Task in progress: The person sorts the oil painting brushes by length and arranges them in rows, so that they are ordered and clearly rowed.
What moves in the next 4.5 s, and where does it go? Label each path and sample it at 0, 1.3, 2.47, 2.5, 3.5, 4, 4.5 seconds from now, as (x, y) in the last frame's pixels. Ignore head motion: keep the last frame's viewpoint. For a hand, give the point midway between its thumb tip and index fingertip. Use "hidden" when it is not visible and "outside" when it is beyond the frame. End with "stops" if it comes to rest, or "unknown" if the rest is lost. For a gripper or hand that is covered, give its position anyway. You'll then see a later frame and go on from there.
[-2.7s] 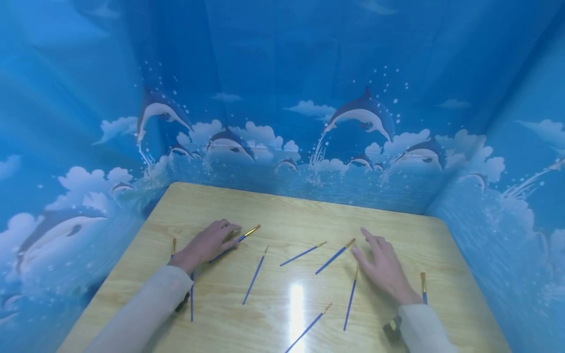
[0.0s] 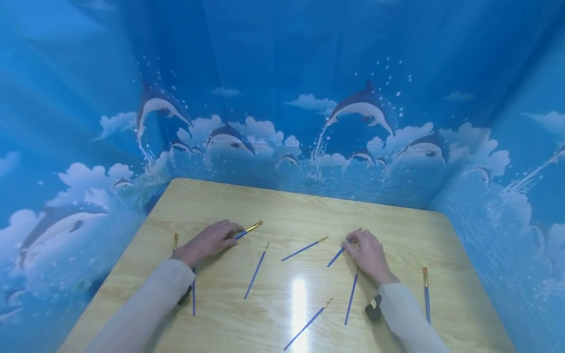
blue flat paintbrush: (344, 248) (352, 238) (329, 230) (327, 229) (301, 217) (292, 222) (290, 225)
right hand: (345, 240) (350, 237) (325, 221) (324, 221) (298, 216) (289, 221) (286, 224)

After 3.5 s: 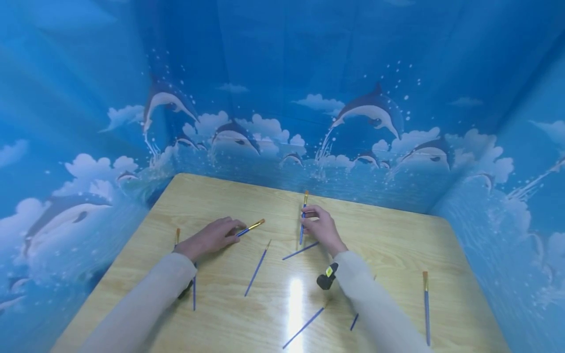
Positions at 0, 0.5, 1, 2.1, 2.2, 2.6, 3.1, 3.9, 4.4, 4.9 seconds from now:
blue flat paintbrush: (304, 217) (294, 222) stops
right hand: (301, 215) (292, 220) (289, 223) (290, 223) (291, 223) (301, 229) (304, 240) (306, 248) (310, 248) (314, 246)

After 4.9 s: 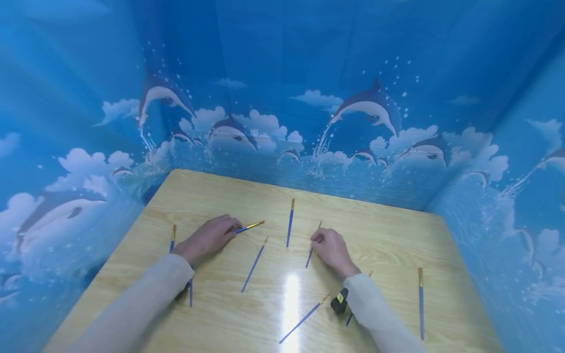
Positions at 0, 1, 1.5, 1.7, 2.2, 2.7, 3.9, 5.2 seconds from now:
wide blue flat paintbrush: (237, 231) (245, 225) (265, 223) (275, 218) (279, 219) stops
thin blue paintbrush: (313, 244) (320, 243) (321, 244) (321, 244) (322, 243) (323, 242) stops
left hand: (238, 231) (248, 224) (270, 221) (278, 219) (283, 218) (285, 220) (270, 228) (262, 252)
right hand: (311, 243) (317, 242) (318, 242) (318, 242) (319, 241) (321, 238) stops

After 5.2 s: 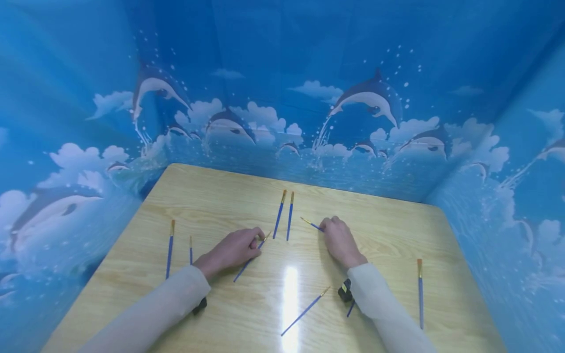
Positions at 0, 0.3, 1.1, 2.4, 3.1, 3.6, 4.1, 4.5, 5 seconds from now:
thin blue paintbrush: (324, 231) (324, 232) (328, 231) (293, 264) (281, 276) stops
right hand: (323, 229) (321, 230) (322, 227) (289, 260) (276, 272) stops

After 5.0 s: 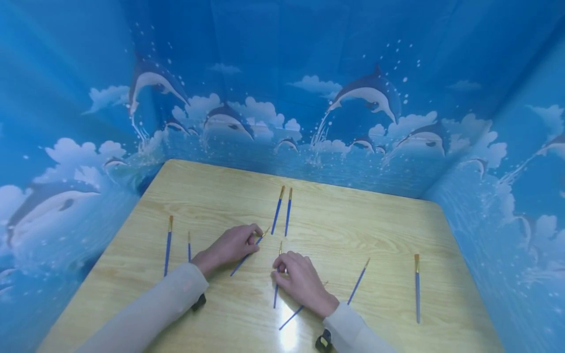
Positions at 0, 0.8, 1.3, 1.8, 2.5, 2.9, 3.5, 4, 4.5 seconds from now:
thin blue paintbrush: (251, 251) (243, 245) (242, 244) (241, 243) (241, 241) (243, 239) (246, 240) (251, 256) (263, 268)
left hand: (260, 242) (251, 240) (248, 240) (247, 240) (247, 240) (249, 239) (255, 237) (261, 247) (269, 258)
right hand: (272, 271) (297, 262) (323, 262) (349, 262) (359, 270) stops

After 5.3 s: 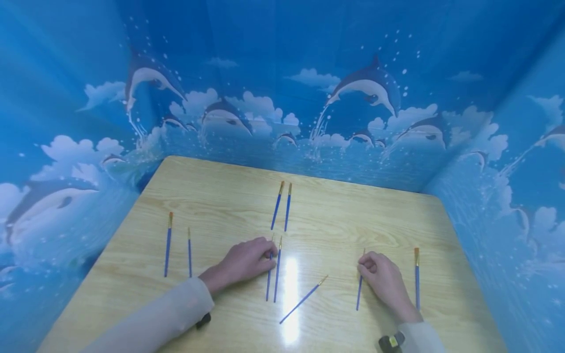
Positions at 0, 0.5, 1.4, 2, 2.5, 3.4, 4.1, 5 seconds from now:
left hand: (275, 261) (274, 262) (273, 242) (272, 219) (277, 211) (281, 213) (264, 212) (221, 224)

